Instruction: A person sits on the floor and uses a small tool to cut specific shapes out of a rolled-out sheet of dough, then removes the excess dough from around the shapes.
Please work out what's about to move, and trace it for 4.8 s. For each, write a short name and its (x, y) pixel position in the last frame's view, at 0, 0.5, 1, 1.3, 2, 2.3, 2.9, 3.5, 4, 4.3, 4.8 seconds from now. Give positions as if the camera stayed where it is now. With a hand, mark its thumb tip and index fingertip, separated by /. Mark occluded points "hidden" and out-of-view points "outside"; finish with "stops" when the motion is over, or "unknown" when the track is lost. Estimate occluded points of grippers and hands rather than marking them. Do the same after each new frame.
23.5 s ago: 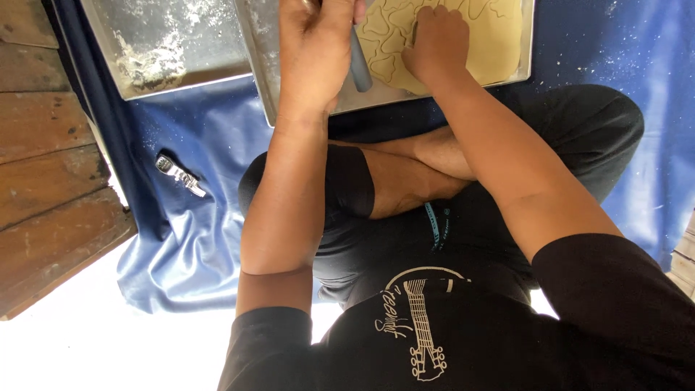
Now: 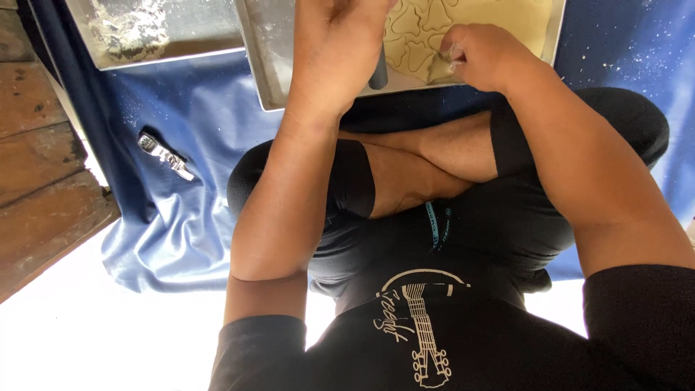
small metal cookie cutter: (443, 67) (441, 70) (439, 68) (439, 68) (441, 69) (443, 68) (437, 69) (435, 74) (435, 72) (435, 73) (430, 78)
left hand: outside/(391, 5) outside/(390, 0) outside outside outside/(381, 4) outside/(384, 6) outside/(383, 10) outside/(385, 8) outside/(387, 6) outside/(387, 8) outside
right hand: (460, 70)/(448, 51) (465, 62)/(447, 51) (459, 68)/(441, 52) (459, 68)/(441, 50) (457, 66)/(439, 61) (467, 50)/(444, 40) (453, 64)/(431, 54) (447, 73)/(429, 65) (450, 71)/(431, 63) (447, 74)/(431, 68) (438, 71)/(432, 68)

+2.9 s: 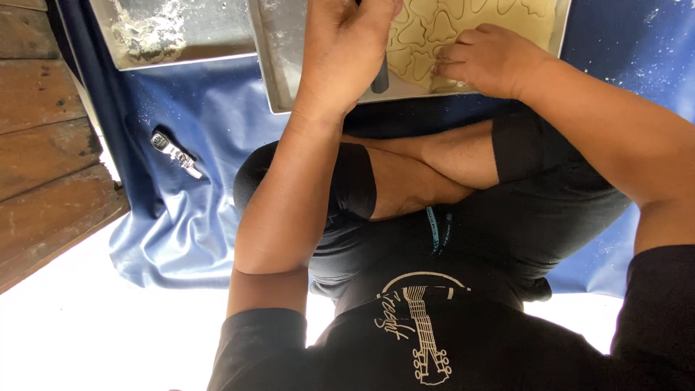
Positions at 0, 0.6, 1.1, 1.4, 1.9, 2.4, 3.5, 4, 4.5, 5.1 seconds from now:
left hand: outside/(392, 16) outside/(394, 15) outside/(396, 13) outside/(395, 15) outside outside outside outside/(395, 9) outside outside
right hand: (459, 73)/(437, 64) (453, 82)/(435, 74) (456, 80)/(437, 72) (453, 83)/(437, 77) (444, 80)/(438, 77) (476, 53)/(471, 48) (457, 69)/(444, 62) (454, 74)/(449, 72) (451, 77)/(443, 74) (451, 71)/(445, 68)

